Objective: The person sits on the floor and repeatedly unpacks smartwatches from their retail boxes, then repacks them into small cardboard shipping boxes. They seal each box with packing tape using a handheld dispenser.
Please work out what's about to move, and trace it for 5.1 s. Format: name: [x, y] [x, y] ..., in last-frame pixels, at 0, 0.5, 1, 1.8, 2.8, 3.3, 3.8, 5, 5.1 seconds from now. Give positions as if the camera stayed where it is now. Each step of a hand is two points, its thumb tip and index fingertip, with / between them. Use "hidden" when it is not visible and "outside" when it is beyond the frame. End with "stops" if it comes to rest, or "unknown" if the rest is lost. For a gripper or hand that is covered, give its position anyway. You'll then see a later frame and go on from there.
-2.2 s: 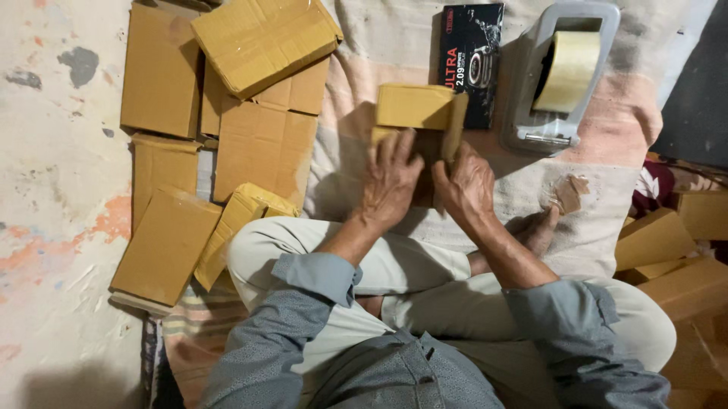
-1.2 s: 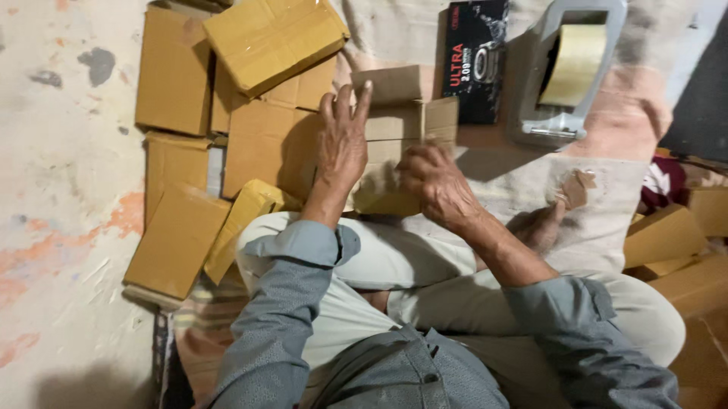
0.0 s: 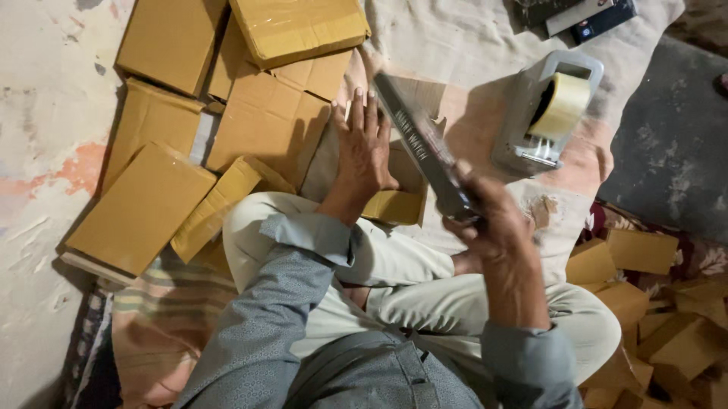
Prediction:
small yellow-brown cardboard shipping box: [395, 161] [411, 167] [413, 140] [414, 138] [416, 130] [429, 130] [467, 124] [472, 118] [471, 118]
black ULTRA smartwatch retail box: [425, 148] [415, 163] [411, 133] [427, 140] [427, 140] hidden hidden hidden hidden
left hand: [399, 182]/[387, 110] [382, 154]/[379, 121] [398, 190]/[386, 137] [383, 157]/[398, 105] [422, 153]/[425, 98] [445, 150]/[429, 111] [482, 198]/[489, 119] [529, 170]/[496, 103] [529, 170]/[495, 104]
right hand: [474, 164]/[454, 181] [437, 168]/[433, 172] [429, 137]/[444, 125] [425, 197]/[458, 167] [446, 183]/[465, 147] [443, 203]/[445, 166] [584, 168]/[587, 165] [551, 183]/[541, 189] [551, 184]/[541, 191]

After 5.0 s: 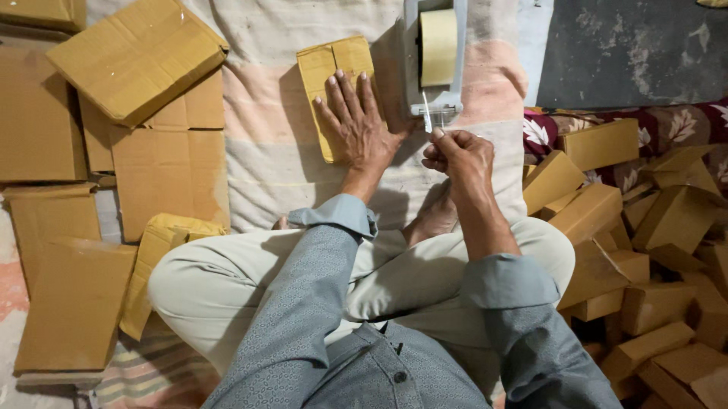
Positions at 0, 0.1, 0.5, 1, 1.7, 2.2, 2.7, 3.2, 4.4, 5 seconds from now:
small yellow-brown cardboard shipping box: [342, 98] [341, 97] [341, 99] [335, 102] [297, 111] [322, 114] [312, 150] [318, 166] [309, 164] [309, 164]
strip of clear packing tape: [433, 117] [434, 116] [434, 129] [415, 155] [330, 98] [343, 107] [326, 146] hidden hidden hidden
left hand: [420, 125]/[359, 74] [420, 125]/[359, 75] [417, 124]/[358, 77] [407, 133]/[358, 79] [345, 183]/[330, 149] [357, 88]/[338, 45] [319, 126]/[279, 113] [377, 140]/[339, 104] [203, 145]/[227, 145] [265, 149]/[266, 152]
right hand: [438, 131]/[435, 140] [438, 133]/[435, 142] [436, 143]/[435, 152] [415, 167]/[417, 177] [331, 107]/[340, 117] [339, 112]/[350, 125] [374, 164]/[378, 174] [384, 163]/[394, 168] [399, 169]/[399, 143] [426, 170]/[422, 159]

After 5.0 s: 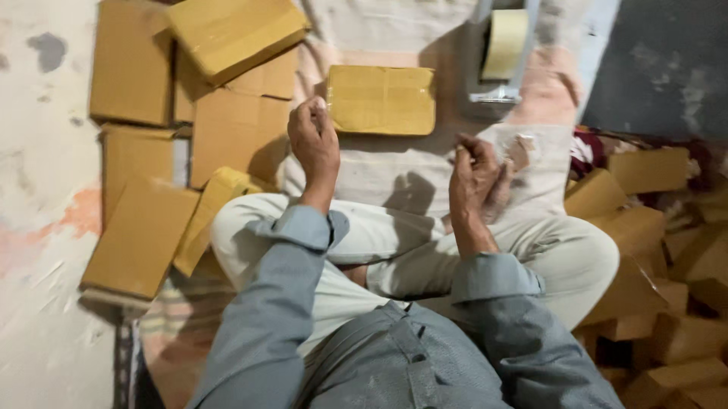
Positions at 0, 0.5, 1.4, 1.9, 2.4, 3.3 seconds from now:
small yellow-brown cardboard shipping box: [380, 100] [380, 100] [374, 84] [347, 70] [347, 75] [348, 76]
left hand: [324, 108]/[323, 114] [449, 131]/[448, 110] [381, 115]/[377, 85] [339, 94]/[327, 66] [357, 67]/[347, 75] [375, 135]/[341, 82]
right hand: [464, 149]/[461, 139] [492, 83]/[491, 89] [413, 124]/[413, 103] [367, 100]/[393, 65] [362, 73]/[375, 78] [374, 142]/[392, 84]

